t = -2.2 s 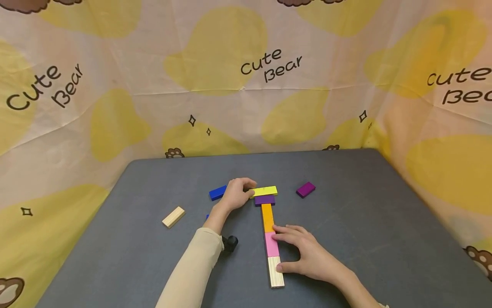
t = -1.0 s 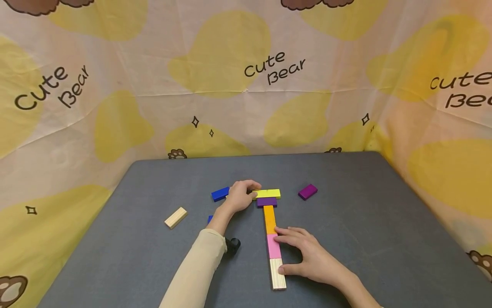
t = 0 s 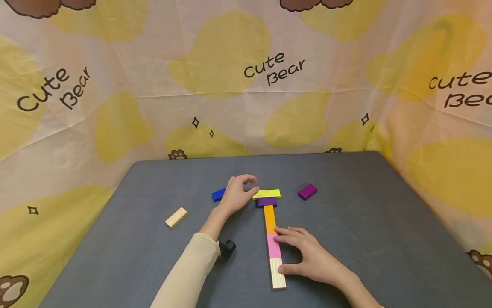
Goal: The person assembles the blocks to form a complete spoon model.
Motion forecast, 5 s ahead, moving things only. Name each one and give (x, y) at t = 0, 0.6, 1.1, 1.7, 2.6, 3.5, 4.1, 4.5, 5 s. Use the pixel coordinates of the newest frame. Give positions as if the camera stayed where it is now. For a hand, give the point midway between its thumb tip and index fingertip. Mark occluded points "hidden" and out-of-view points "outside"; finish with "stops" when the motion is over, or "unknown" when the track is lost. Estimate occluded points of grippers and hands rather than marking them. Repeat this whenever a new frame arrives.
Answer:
magenta-purple block: (307, 192) (307, 192) (307, 192) (307, 192) (307, 192) (307, 192) (308, 191) (307, 191) (296, 187)
left hand: (254, 185) (260, 225) (269, 246) (269, 248) stops

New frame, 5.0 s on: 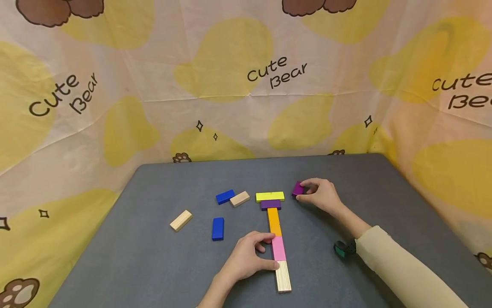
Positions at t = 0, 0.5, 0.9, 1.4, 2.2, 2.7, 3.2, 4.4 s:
magenta-purple block: (299, 189) (287, 184) (285, 183) (283, 183) stops
right hand: (296, 192) (282, 185) (281, 184) (279, 183) (277, 185) (281, 179) (284, 202) (276, 259)

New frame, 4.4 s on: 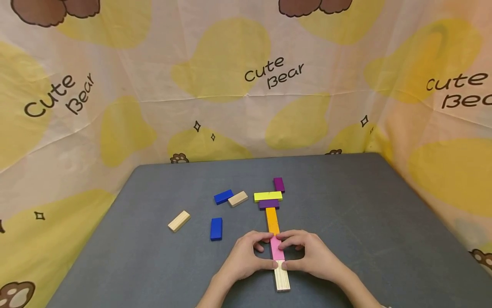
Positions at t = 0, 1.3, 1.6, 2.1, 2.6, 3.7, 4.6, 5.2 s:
blue block: (216, 228) (216, 228) (216, 228) (216, 228) (216, 228) (245, 188) (252, 186) (253, 186)
left hand: (272, 251) (209, 226) (210, 229) (211, 229) (212, 229) (241, 188) (245, 183) (246, 185)

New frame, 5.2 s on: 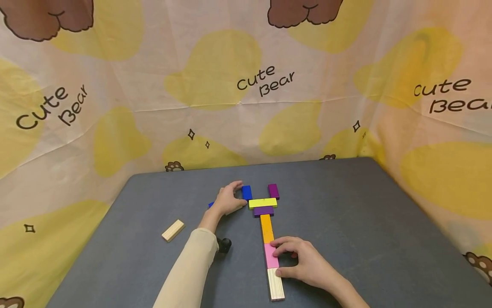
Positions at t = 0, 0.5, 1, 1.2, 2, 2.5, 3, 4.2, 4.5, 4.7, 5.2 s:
tan wooden block: (232, 206) (232, 206) (232, 206) (232, 206) (232, 206) (231, 207) (232, 209) (232, 208) (231, 208) (229, 204) (238, 192)
left hand: (240, 191) (241, 192) (241, 192) (237, 190) (224, 204) (227, 208) (227, 211) (227, 210) (226, 209) (223, 204) (233, 194)

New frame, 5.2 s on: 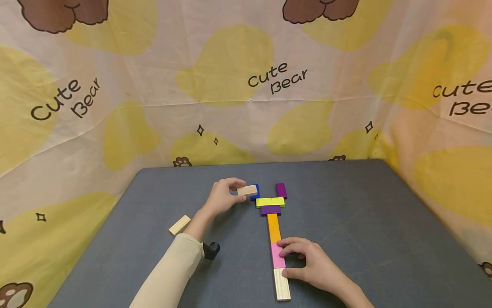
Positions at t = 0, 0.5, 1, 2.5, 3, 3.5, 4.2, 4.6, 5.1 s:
tan wooden block: (247, 190) (258, 192) (264, 193) (269, 194) stops
left hand: (242, 192) (253, 192) (259, 192) (260, 192) (260, 193) (230, 200) (172, 219) (173, 223) (174, 227)

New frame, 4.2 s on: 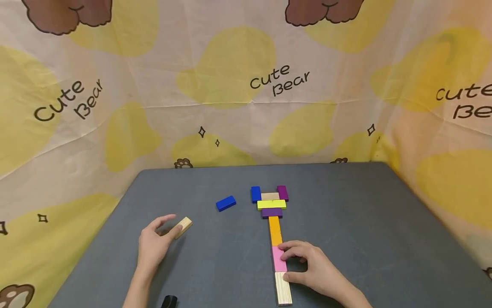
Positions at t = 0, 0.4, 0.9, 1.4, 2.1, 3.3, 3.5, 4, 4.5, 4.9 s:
pale wooden block: (181, 228) (181, 228) (181, 228) (181, 227) (181, 227) (205, 223) (217, 216) (246, 201) (259, 190) (259, 186)
left hand: (173, 220) (174, 224) (175, 228) (175, 230) (174, 228) (200, 225) (212, 219) (241, 203) (254, 190) (254, 187)

